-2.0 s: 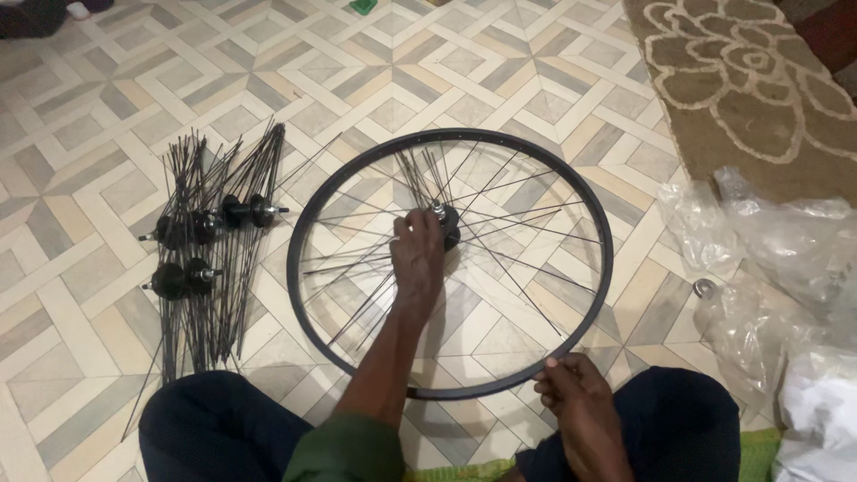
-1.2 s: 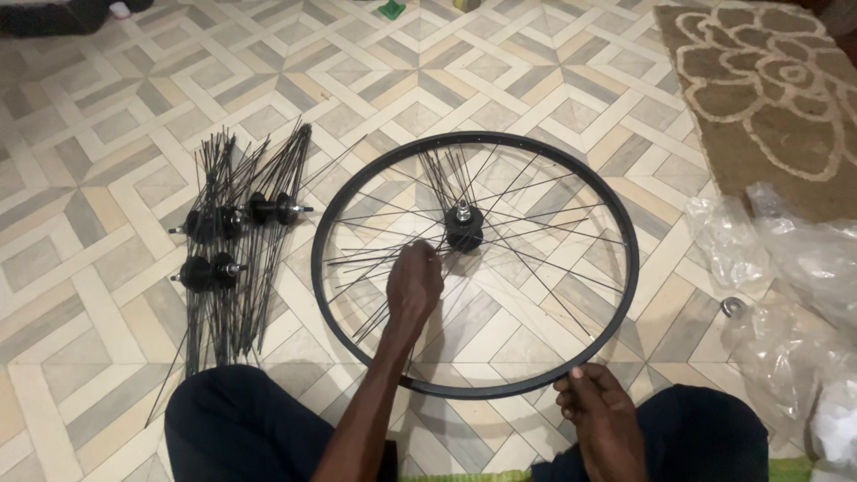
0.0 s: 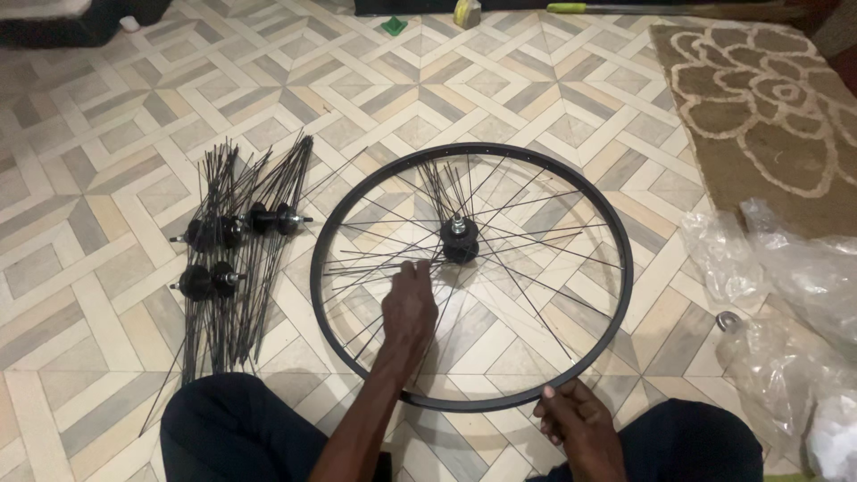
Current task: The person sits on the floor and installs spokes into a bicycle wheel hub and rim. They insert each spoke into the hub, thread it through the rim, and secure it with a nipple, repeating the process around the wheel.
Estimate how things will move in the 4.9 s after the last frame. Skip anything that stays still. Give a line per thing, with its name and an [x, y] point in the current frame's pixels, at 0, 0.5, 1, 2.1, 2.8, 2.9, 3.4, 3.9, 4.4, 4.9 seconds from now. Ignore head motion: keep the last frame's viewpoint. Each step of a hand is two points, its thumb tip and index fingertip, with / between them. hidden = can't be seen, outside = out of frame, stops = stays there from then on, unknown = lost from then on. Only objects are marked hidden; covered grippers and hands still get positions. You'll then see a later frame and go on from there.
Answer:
left hand: [423, 285]/[427, 267] [432, 291]/[427, 291] [429, 290]/[423, 282] [466, 321]/[449, 298] [529, 310]/[521, 287] [538, 312]/[495, 285] [559, 320]/[548, 325] [595, 335]/[603, 324] [602, 334]/[606, 325] [603, 331]/[602, 325]
right hand: [548, 387]/[546, 404] [555, 387]/[553, 400] [554, 386]/[552, 398] [577, 383]/[569, 386] [610, 382]/[601, 369] [609, 380]/[603, 368] [623, 386]/[618, 376] [650, 365]/[637, 370] [627, 349]/[631, 343] [612, 363]/[616, 360]

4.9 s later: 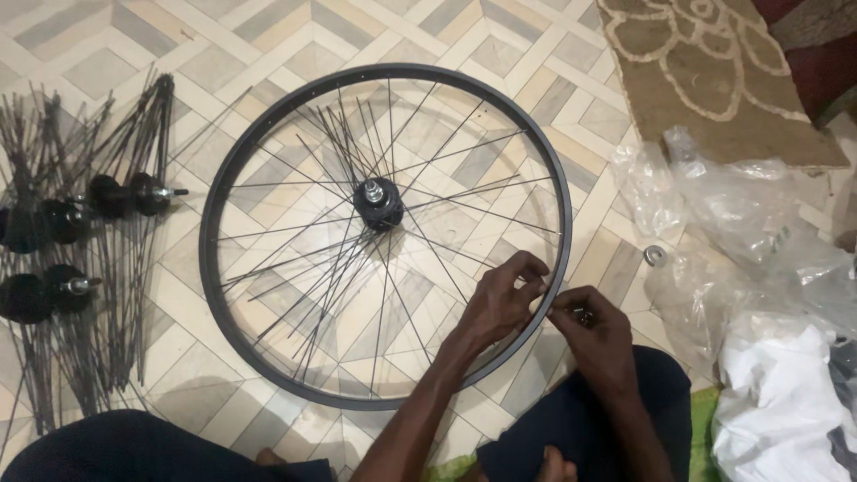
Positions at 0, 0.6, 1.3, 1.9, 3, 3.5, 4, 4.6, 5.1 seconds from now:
left hand: [543, 283]/[541, 276] [533, 287]/[530, 281] [530, 276]/[534, 255] [536, 279]/[540, 247] [531, 275]/[538, 254] [533, 285]/[532, 250] [534, 279]/[541, 242] [496, 262]/[496, 228] [515, 278]/[510, 292]
right hand: [551, 312]/[555, 308] [545, 304]/[546, 299] [538, 297]/[539, 289] [537, 299]/[542, 289] [534, 298]/[538, 293] [534, 298]/[535, 294] [536, 299]/[542, 288] [548, 291]/[548, 281] [572, 288]/[562, 282]

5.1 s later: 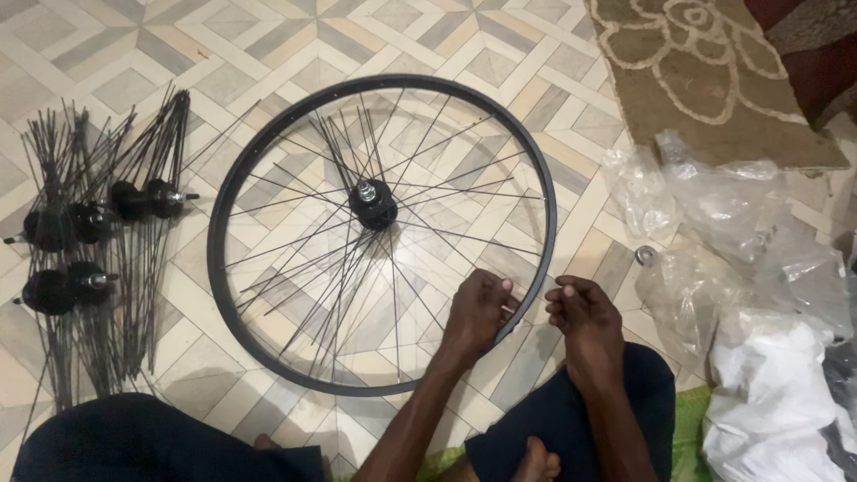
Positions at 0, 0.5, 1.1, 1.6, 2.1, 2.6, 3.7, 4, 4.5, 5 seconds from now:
black bicycle wheel with hub and spokes: [380, 229] [381, 227] [380, 228] [383, 229] [385, 229] [382, 230] [386, 233] [387, 232] [389, 232] [422, 176]
left hand: [509, 278]/[505, 292] [505, 267]/[496, 273] [503, 269]/[494, 273] [523, 279]/[526, 272] [517, 287]/[531, 253] [516, 284]/[530, 254] [516, 288]/[529, 251] [516, 286]/[529, 251] [521, 313]/[522, 300] [524, 226]/[534, 215]
right hand: [566, 288]/[557, 282] [543, 305]/[543, 297] [530, 314]/[538, 308] [531, 304]/[534, 296] [528, 306]/[529, 298] [524, 308]/[528, 298] [526, 305]/[527, 302] [524, 307]/[525, 302] [637, 352]/[647, 341] outside

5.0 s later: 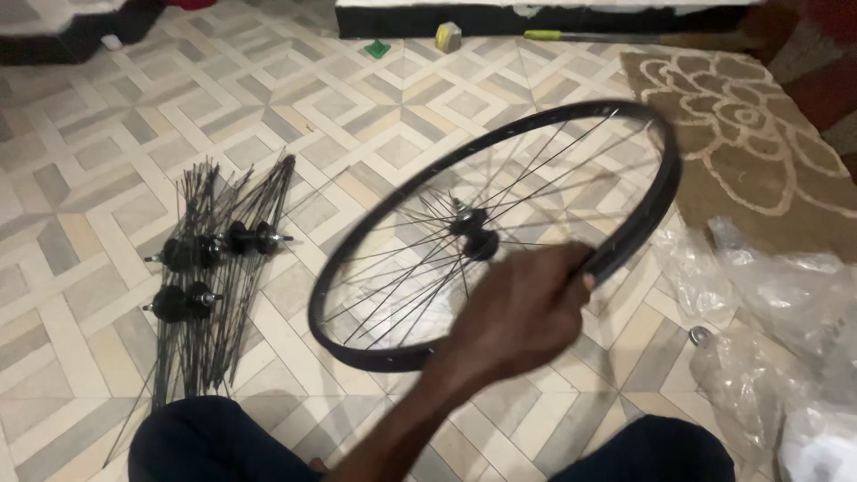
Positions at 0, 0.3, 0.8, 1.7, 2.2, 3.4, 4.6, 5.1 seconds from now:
black bicycle wheel with hub and spokes: [489, 234] [483, 169] [436, 134] [472, 120] [483, 109] [528, 232] [466, 304] [466, 307]
left hand: [577, 285]/[586, 277] [453, 101]/[476, 70] outside/[243, 22] [224, 19]/[275, 78] [473, 220]/[454, 174] [463, 178]/[474, 162] [450, 253]/[459, 242] [463, 296]/[452, 299]
right hand: [750, 84]/[772, 57] outside [636, 303]/[674, 264] [495, 207]/[496, 166] [477, 204]/[479, 187] [495, 198]/[490, 205] [456, 299]/[453, 301] [499, 356]/[488, 356]

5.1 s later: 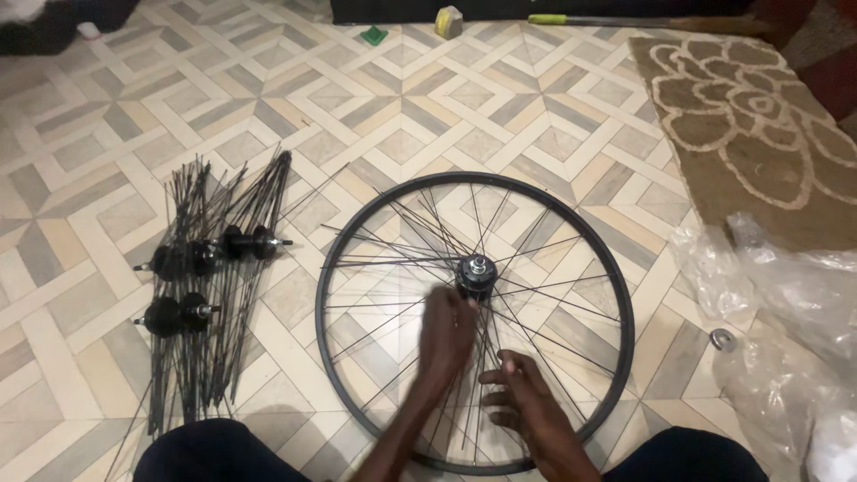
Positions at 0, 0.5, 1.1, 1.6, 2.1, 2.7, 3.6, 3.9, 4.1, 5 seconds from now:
left hand: [473, 300]/[460, 302] [503, 316]/[490, 309] [471, 316]/[464, 315] [487, 326]/[478, 333] [438, 303]/[440, 280] [492, 326]/[476, 343] [512, 372]/[474, 325] [535, 369]/[495, 325] [544, 365]/[508, 327] [545, 342]/[516, 321]
right hand: [512, 363]/[499, 361] [512, 384]/[511, 362] [491, 378]/[484, 370] [484, 387]/[489, 378] [491, 383]/[489, 380] [487, 383]/[482, 377] [795, 446]/[815, 436] outside outside outside

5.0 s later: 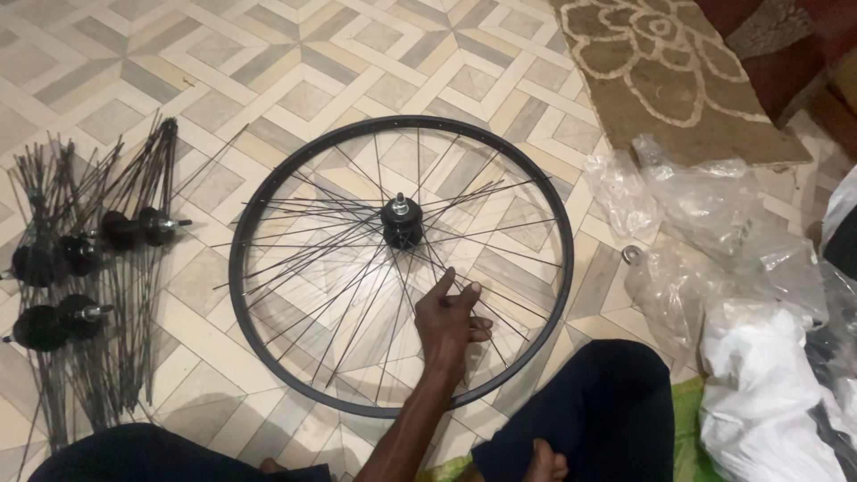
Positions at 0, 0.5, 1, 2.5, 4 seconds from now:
handful of silver spoke nipples: hidden hidden [613, 388] [565, 347] [555, 342]
left hand: [479, 286]/[452, 271] [476, 282]/[474, 285] [467, 273]/[468, 278] [470, 271]/[472, 281] [521, 321]/[530, 302]
right hand: [568, 427]/[582, 418] [651, 443]/[661, 433] [629, 365]/[613, 350] [533, 342]/[538, 339] [528, 339]/[532, 331]

